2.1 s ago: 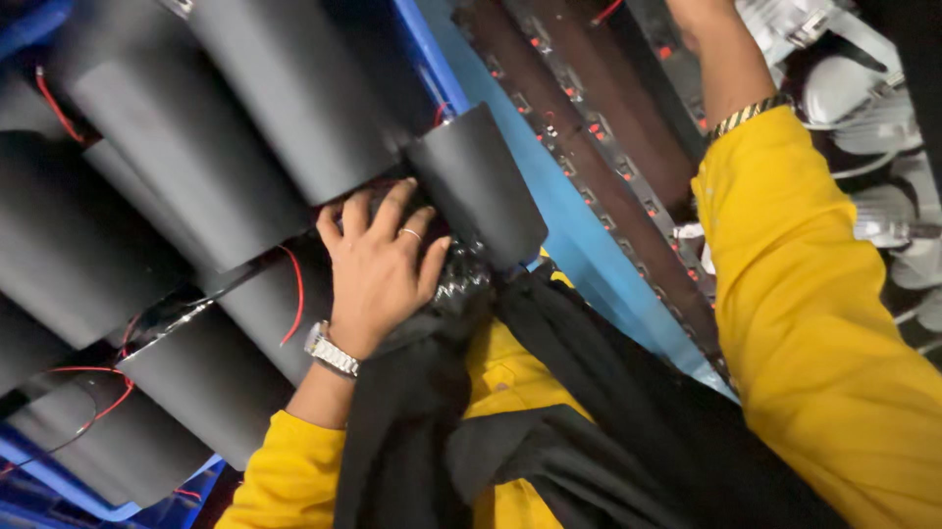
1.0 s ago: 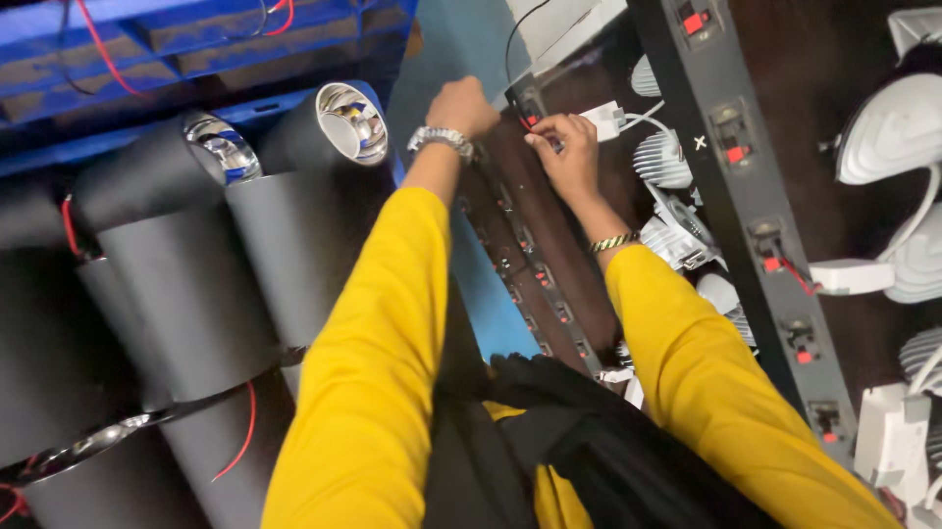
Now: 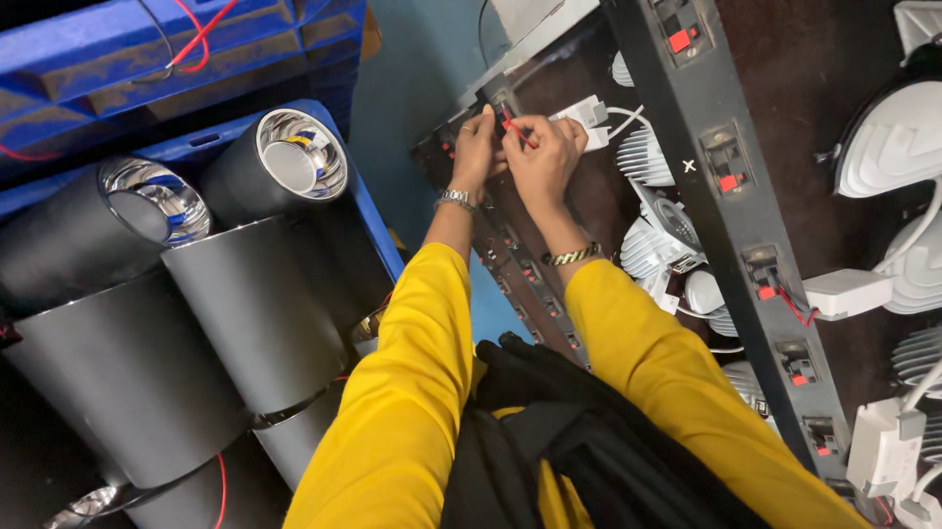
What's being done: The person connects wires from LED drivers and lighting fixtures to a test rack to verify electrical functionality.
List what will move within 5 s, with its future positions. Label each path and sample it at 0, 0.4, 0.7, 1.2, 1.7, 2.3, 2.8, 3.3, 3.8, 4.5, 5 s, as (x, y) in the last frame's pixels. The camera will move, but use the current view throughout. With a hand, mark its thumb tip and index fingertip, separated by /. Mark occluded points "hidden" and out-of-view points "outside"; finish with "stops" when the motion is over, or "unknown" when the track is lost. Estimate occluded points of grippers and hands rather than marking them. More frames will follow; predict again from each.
white LED driver with red and black wires: (581, 125) (592, 129) (591, 127) (593, 127) (592, 126) (585, 124) (562, 119) (566, 120) (568, 124) (571, 128) (609, 106)
left hand: (489, 108)/(496, 117) (501, 117)/(490, 119) (498, 119)/(489, 120) (499, 120)/(490, 118) (500, 119)/(490, 118) (493, 114)/(489, 117) (466, 119)/(472, 132) (488, 124)/(501, 148) (495, 126)/(508, 139) (496, 126)/(507, 139) (484, 107)/(478, 105)
right hand: (509, 130)/(516, 129) (501, 118)/(519, 133) (496, 117)/(516, 134) (498, 118)/(517, 132) (498, 116)/(516, 132) (499, 130)/(507, 128) (513, 159)/(512, 148) (510, 145)/(519, 156) (510, 142)/(521, 154) (509, 138)/(521, 150) (597, 233)/(588, 224)

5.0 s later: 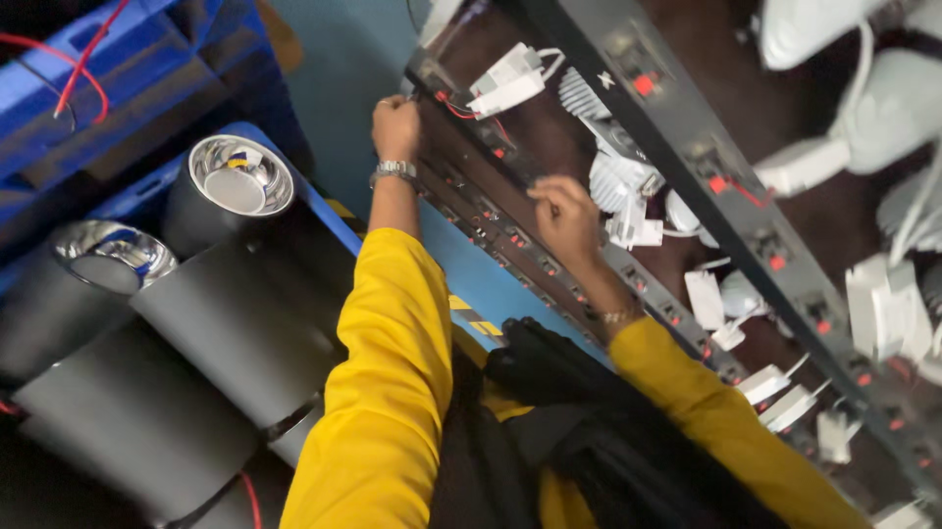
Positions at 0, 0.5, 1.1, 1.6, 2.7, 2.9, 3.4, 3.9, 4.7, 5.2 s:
white LED driver with red and black wires: (508, 82) (508, 82) (459, 54) (473, 71) (494, 94) stops
white LED driver with red and black wires: hidden hidden (477, 95) (514, 100) (535, 124) (540, 147) (540, 144) (538, 138) stops
left hand: (408, 102)/(404, 102) (450, 131)/(455, 116) (448, 98)/(465, 71) (436, 101)/(455, 88) (484, 186)/(479, 172) (483, 174)/(471, 165) (475, 157)/(481, 154) (478, 155)/(498, 163) (476, 161)/(490, 164) (459, 158)/(477, 165)
right hand: (542, 196)/(531, 189) (537, 167)/(532, 156) (499, 114)/(483, 73) (505, 114)/(514, 85) (530, 115)/(524, 109) (520, 145)/(524, 142) (504, 163)/(513, 167) (496, 158)/(507, 165) (494, 157)/(505, 164) (526, 176)/(519, 166)

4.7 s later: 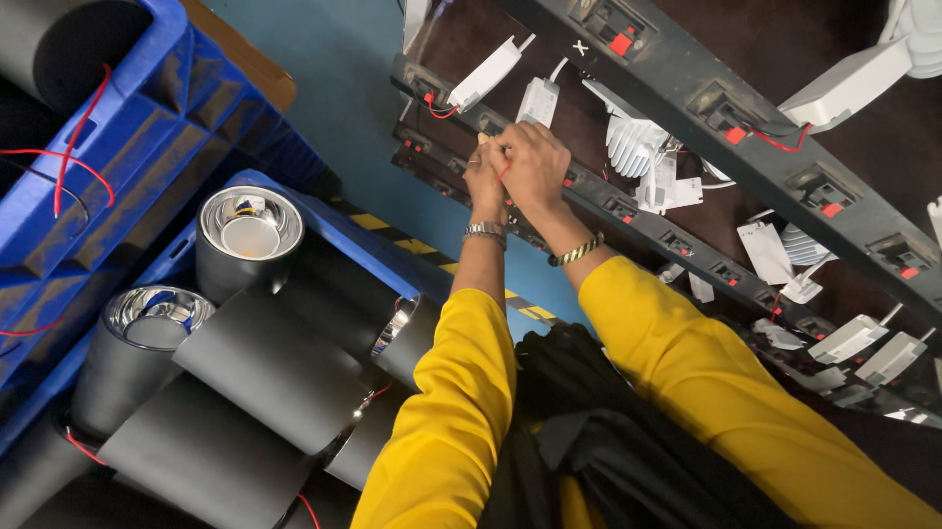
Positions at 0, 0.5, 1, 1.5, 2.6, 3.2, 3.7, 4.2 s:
white LED driver with red and black wires: (537, 103) (536, 104) (541, 106) (536, 108) (540, 104) (564, 100) stops
white LED driver with red and black wires: (656, 185) (656, 185) (656, 185) (656, 185) (656, 185) (656, 185) (656, 185) (685, 176)
left hand: (483, 140)/(500, 140) (465, 142)/(486, 144) (467, 142)/(487, 144) (486, 137)/(501, 148) (495, 144)/(499, 144) (481, 148)/(486, 157) (527, 170)/(534, 176) (574, 199)/(570, 183)
right hand: (494, 140)/(506, 145) (531, 153)/(520, 145) (514, 164)/(520, 159) (501, 155)/(521, 162) (497, 143)/(518, 155) (591, 191)/(593, 186) (682, 226)/(684, 219) (668, 197)/(682, 183)

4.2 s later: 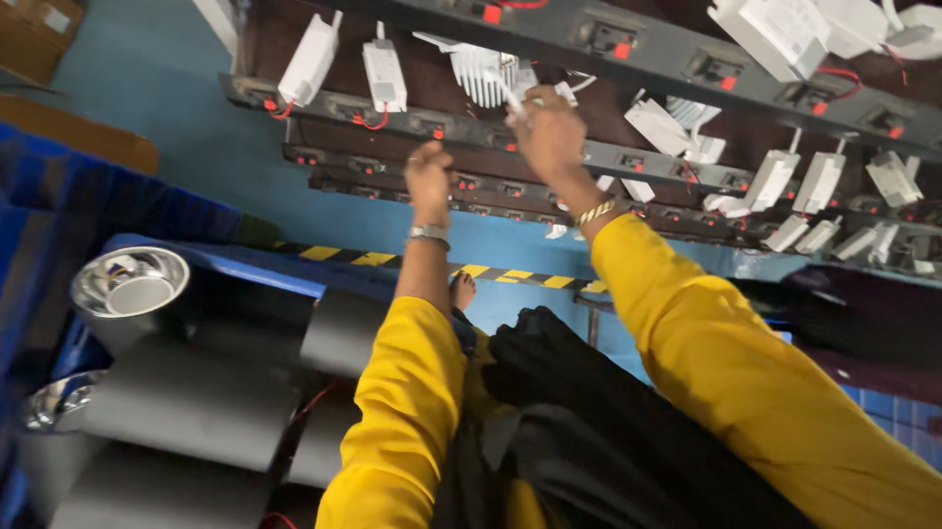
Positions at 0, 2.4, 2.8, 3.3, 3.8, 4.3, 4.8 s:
white LED driver with red and black wires: (520, 91) hidden (489, 85) (495, 90) (493, 101) (480, 91) (459, 96)
left hand: (446, 158)/(439, 144) (446, 124)/(450, 117) (481, 134)/(429, 94) (476, 157)/(474, 154) (461, 160)/(464, 157) (404, 142)/(401, 142) (418, 141)/(412, 140)
right hand: (514, 118)/(520, 99) (504, 84)/(476, 86) (502, 81)/(467, 81) (497, 98)/(485, 90) (464, 169)/(444, 148) (468, 132)/(466, 129) (428, 152)/(437, 152)

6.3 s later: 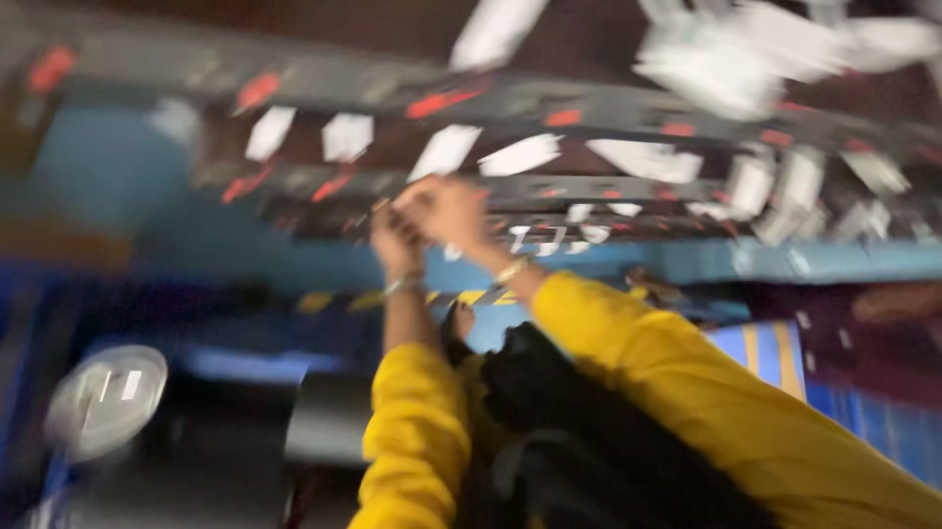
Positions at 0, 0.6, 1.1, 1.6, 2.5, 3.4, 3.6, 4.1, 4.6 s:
white LED driver with red and black wires: (445, 153) (423, 233) (422, 199) (434, 169) (435, 172) (373, 175) (380, 184) (347, 199) (347, 176)
left hand: (380, 200)/(390, 218) (463, 257)/(476, 253) (387, 257)/(403, 256) (367, 197)/(385, 196) (380, 200)/(393, 195) (408, 222)/(411, 217) (440, 218)/(446, 212) (421, 187)/(407, 161) (367, 176)/(322, 170)
right hand: (395, 204)/(404, 197) (408, 282)/(404, 280) (377, 253)/(388, 257) (384, 225)/(390, 218) (376, 207)/(390, 211) (395, 189)/(363, 147) (421, 164)/(395, 147) (424, 164)/(429, 161) (445, 171)/(444, 173)

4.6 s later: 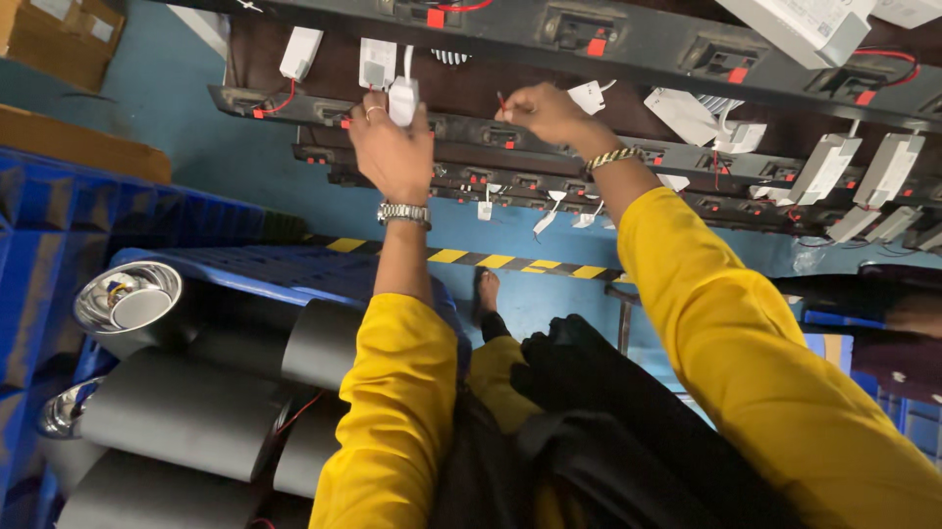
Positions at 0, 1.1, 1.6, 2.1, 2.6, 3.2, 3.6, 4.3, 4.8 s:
white LED driver with red and black wires: (402, 101) (422, 73) stops
white LED driver with red and black wires: (584, 98) (565, 90) (564, 99) (561, 104) (554, 97) (571, 99) stops
left hand: (422, 104)/(378, 93) (483, 144)/(479, 141) (490, 145)/(479, 141) (490, 144)/(484, 142) (490, 140)/(480, 138) (506, 140)/(480, 138) (505, 144)/(481, 136) (494, 135)/(490, 135) (493, 135)/(484, 135)
right hand: (504, 112)/(503, 114) (515, 139)/(517, 137) (501, 143)/(512, 145) (488, 141)/(505, 150) (510, 149)/(503, 141) (509, 139)/(524, 148) (508, 139)/(522, 148) (509, 138)/(510, 127) (508, 137)/(511, 135)

